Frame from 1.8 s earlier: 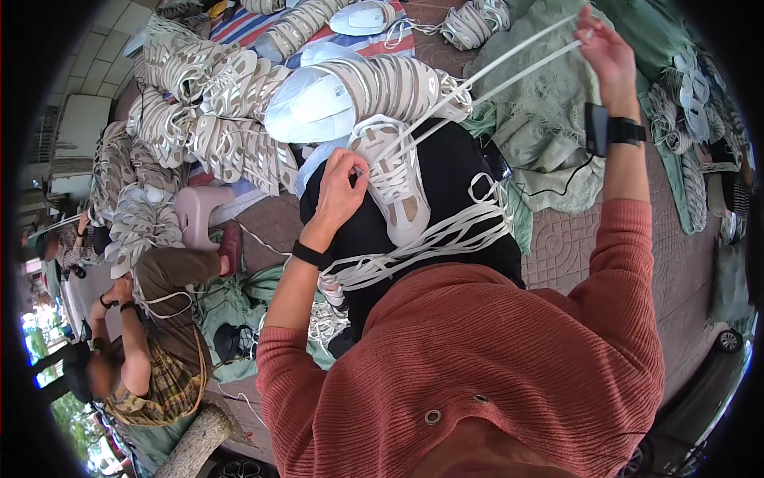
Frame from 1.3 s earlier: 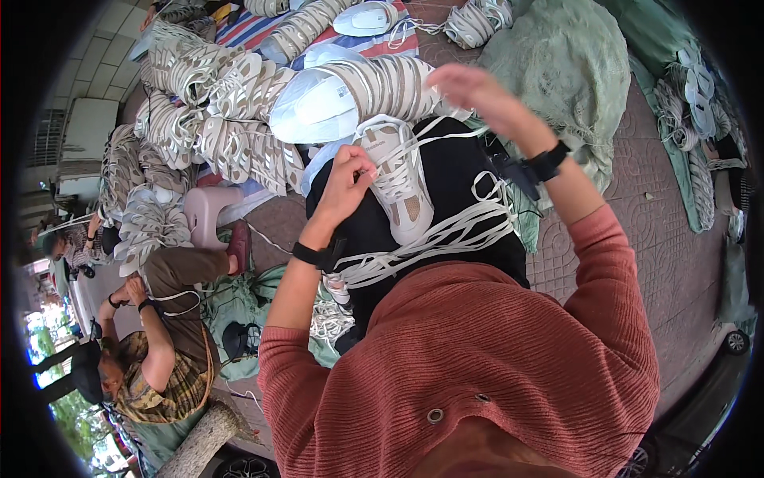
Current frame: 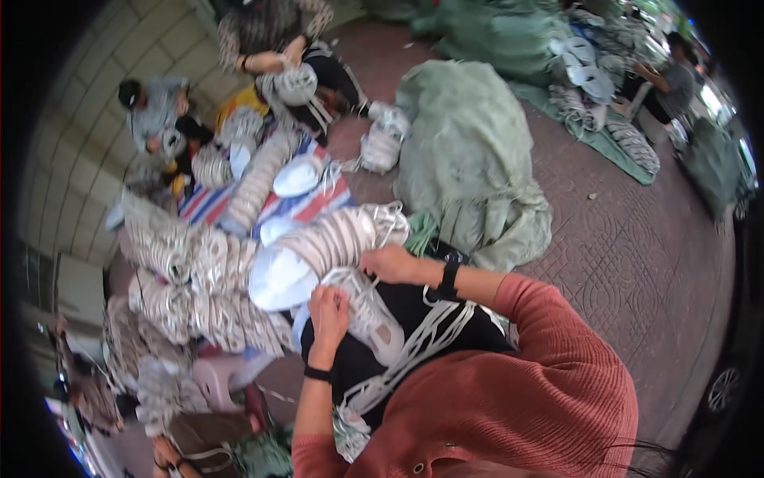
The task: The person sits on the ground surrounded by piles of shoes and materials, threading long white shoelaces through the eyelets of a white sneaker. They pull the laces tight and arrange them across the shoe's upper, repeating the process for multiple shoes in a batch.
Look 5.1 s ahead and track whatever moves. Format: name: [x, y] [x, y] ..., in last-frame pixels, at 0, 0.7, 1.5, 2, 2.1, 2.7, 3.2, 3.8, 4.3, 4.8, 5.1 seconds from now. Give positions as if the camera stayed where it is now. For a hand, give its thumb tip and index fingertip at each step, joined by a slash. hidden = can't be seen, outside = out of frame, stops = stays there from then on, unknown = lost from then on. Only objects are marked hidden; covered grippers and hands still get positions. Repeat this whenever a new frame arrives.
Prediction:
long white shoelace: [359, 299] [344, 280] [365, 307] [364, 308] [364, 307] [366, 310] [363, 308] [340, 303] [347, 310] [337, 299] [332, 300]
left hand: [346, 300]/[341, 296] [313, 299]/[307, 292] [353, 288]/[357, 283] [354, 289]/[351, 286] [350, 290]/[346, 287] [357, 303]/[354, 293] [329, 298]/[328, 294] [136, 332]/[135, 334] [192, 304]/[197, 309] [143, 317]/[143, 320] [170, 340]/[173, 339]
right hand: [368, 268]/[365, 267] [382, 277]/[366, 254] [362, 281]/[357, 284] [366, 291]/[367, 293] [369, 287]/[370, 288] [373, 290]/[373, 291] [361, 298]/[346, 279] [362, 288]/[355, 286] [367, 312]/[367, 306] [380, 297]/[374, 293] [355, 316]/[345, 309]

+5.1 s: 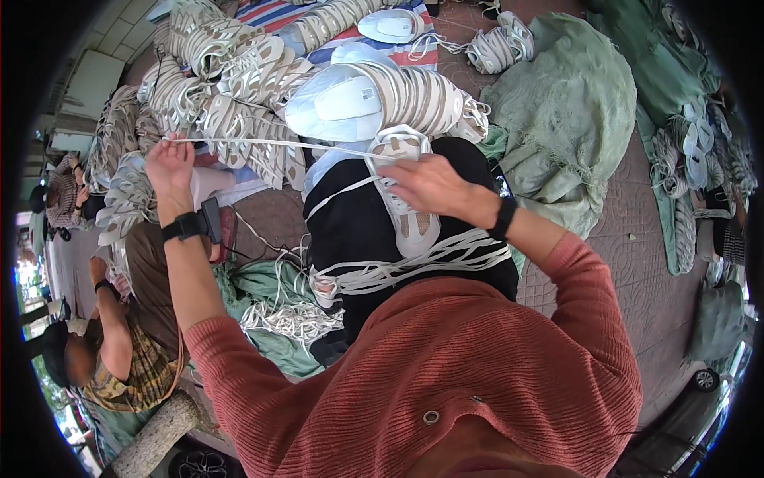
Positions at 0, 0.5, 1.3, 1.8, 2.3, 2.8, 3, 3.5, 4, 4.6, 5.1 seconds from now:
white and beige sneaker upper: [407, 197] [401, 195] [397, 196] [397, 198] [395, 200] [396, 203] [395, 202] [395, 202] [403, 201] [411, 191] [420, 189]
long white shoelace: [380, 159] [399, 175] [401, 178] [398, 181] [398, 184] [408, 186] [408, 185] [402, 185] [403, 187] [404, 175] [411, 169]
left hand: [162, 140]/[166, 140] [213, 234]/[212, 229] [371, 179]/[368, 182] [374, 180]/[376, 184] [376, 182]/[377, 188] [379, 182]/[376, 185] [380, 179]/[378, 181] [382, 181]/[380, 188] [383, 192]/[370, 183] [372, 210]/[368, 202] [377, 176]/[374, 172]
right hand: [397, 188]/[391, 175] [511, 111]/[497, 108] [418, 136]/[412, 136] [393, 170]/[381, 163] [390, 176]/[381, 167] [401, 172]/[392, 164] [400, 172]/[393, 164] [392, 176]/[384, 168] [387, 177]/[387, 174] [470, 79]/[466, 85] [535, 95]/[533, 95]

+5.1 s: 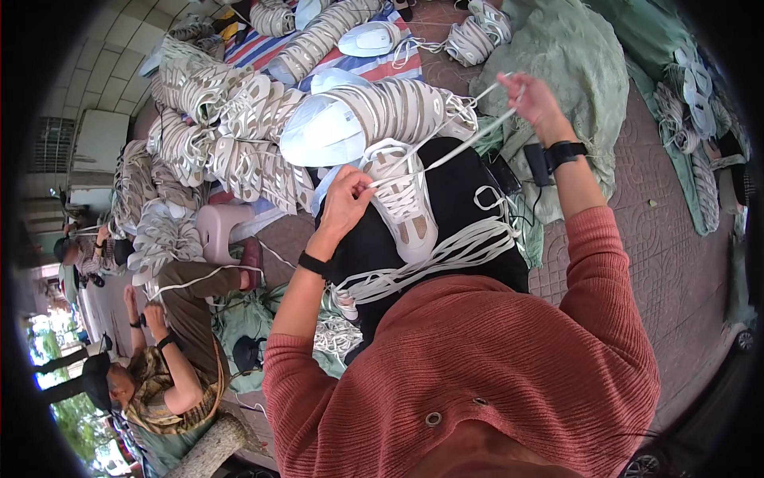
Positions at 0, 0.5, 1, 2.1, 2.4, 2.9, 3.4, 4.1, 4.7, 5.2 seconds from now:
white and beige sneaker upper: [402, 197] [403, 204] [399, 201] [403, 205] [404, 206] [399, 202] [399, 201] [381, 200] [383, 203] [386, 204]
long white shoelace: [403, 177] [400, 186] [394, 186] [402, 190] [400, 191] [380, 173] [380, 180] [390, 182] [407, 175] [390, 187]
left hand: [373, 189]/[369, 186] [378, 169]/[378, 159] [309, 162]/[309, 165] [401, 178]/[402, 170] [378, 156]/[379, 155] [214, 155]/[212, 151] [247, 130]/[252, 128] [286, 209]/[286, 201] [362, 192]/[362, 193] [368, 185]/[368, 190]
right hand: [514, 77]/[511, 77] [419, 163]/[423, 168] [422, 177]/[425, 184] [418, 170]/[421, 156] [419, 170]/[407, 151] [412, 177]/[409, 171] [389, 159]/[392, 156] [397, 220]/[395, 220] [499, 101]/[490, 99] [381, 181]/[373, 176]

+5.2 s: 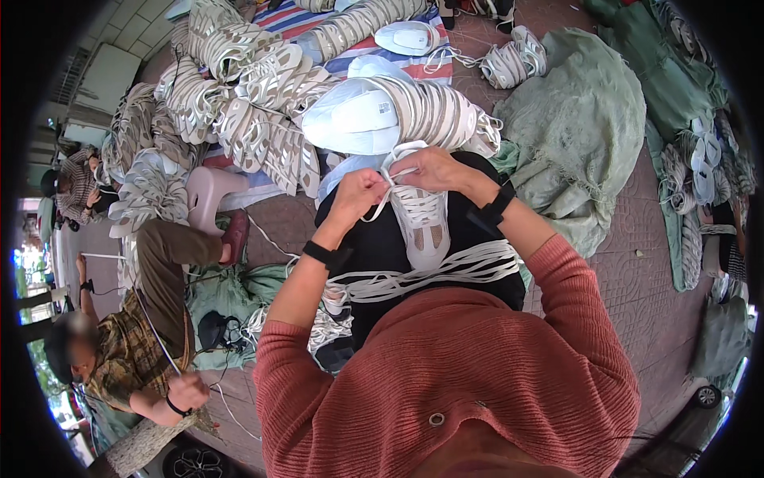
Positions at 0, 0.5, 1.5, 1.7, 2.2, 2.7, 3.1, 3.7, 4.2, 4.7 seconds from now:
white and beige sneaker upper: [420, 207] [427, 201] [444, 209] [445, 209] [441, 211] [426, 206] [419, 208] [421, 204] [399, 143] [399, 126]
long white shoelace: [409, 189] [419, 184] [427, 192] [423, 196] [424, 196] [411, 182] [414, 180] [420, 175] [398, 119] [387, 109]
left hand: [387, 183]/[385, 188] [384, 205]/[380, 195] [424, 178]/[426, 168] [422, 179]/[424, 173] [424, 171]/[427, 168] [313, 181]/[300, 151] [394, 175]/[392, 161] [404, 230]/[381, 167] [361, 158]/[360, 148] [399, 200]/[378, 172]
right hand: [402, 181]/[394, 174] [440, 133]/[430, 135] [445, 181]/[445, 190] [443, 179]/[443, 189] [441, 178]/[442, 185] [449, 194]/[434, 167] [431, 164]/[433, 163] [449, 149]/[436, 146] [440, 175]/[422, 115] [447, 126]/[434, 103]

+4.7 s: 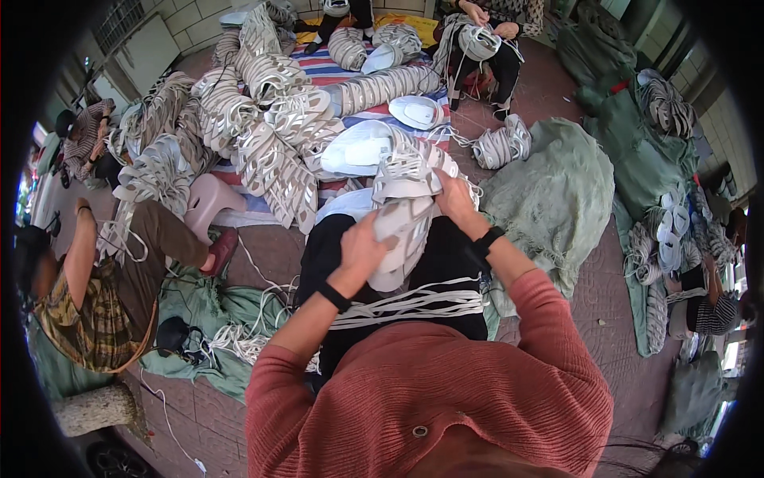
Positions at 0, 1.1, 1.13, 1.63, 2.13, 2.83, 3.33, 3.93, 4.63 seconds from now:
white and beige sneaker upper: [403, 177] [422, 221] [424, 221] [393, 201] [380, 164] [386, 174] stops
long white shoelace: [394, 165] [406, 225] [406, 225] hidden hidden hidden hidden hidden hidden
white and beige sneaker upper: [400, 243] [454, 285] [454, 285] [434, 257] [413, 243] [425, 248] [429, 215] [418, 228] [413, 244]
nested stack of laced sneaker uppers: [412, 153] [412, 153] [412, 153] [437, 165] [421, 167] [421, 167] [448, 166] [455, 178] [444, 177]
left hand: [391, 239]/[378, 213] [343, 213]/[349, 189] [343, 190]/[346, 159] [417, 148]/[407, 149] [423, 240]/[395, 192] [414, 222]/[395, 211] [428, 188]/[421, 180] [423, 219]/[406, 197] [416, 239]/[394, 220]
right hand: [439, 188]/[433, 167] [446, 212]/[430, 181] [448, 214]/[432, 183] [433, 180]/[433, 169] [426, 167]/[425, 152] [422, 189]/[419, 184] [437, 162]/[433, 168] [426, 167]/[428, 156] [389, 180]/[394, 179]

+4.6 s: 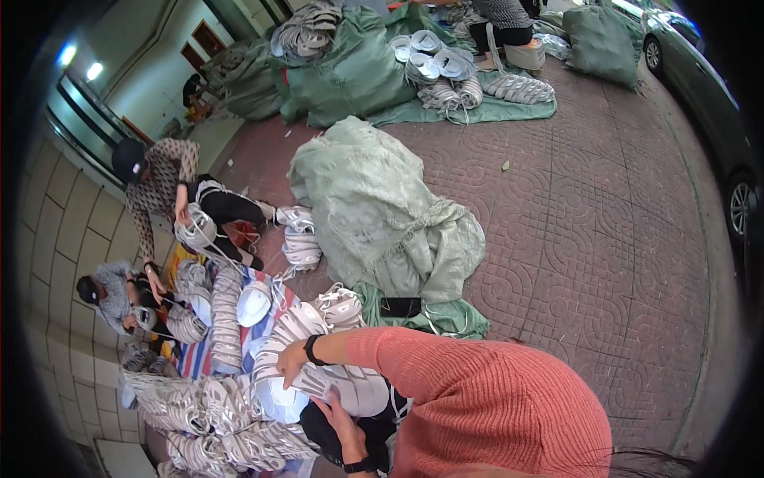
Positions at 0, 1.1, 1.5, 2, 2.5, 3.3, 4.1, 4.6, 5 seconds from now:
long white shoelace: hidden hidden hidden [396, 387] [342, 401] [288, 380] [316, 383] [311, 367] [314, 369]
nested stack of laced sneaker uppers: [301, 329] [293, 345] [299, 337] stops
left hand: [332, 396]/[318, 397] [374, 398]/[333, 391] [364, 405]/[337, 386] [355, 407]/[336, 386] [339, 408]/[352, 405] [285, 408]/[300, 415] [309, 408]/[316, 410] [298, 380]/[308, 380] [298, 385]/[305, 386]
right hand: [283, 388]/[289, 377] [292, 391]/[295, 388] [287, 375]/[285, 374] [400, 383]/[394, 381] [336, 385]/[343, 382] [280, 322]/[273, 326] [309, 342]/[299, 337] [302, 343]/[306, 349] [305, 344]/[305, 346]

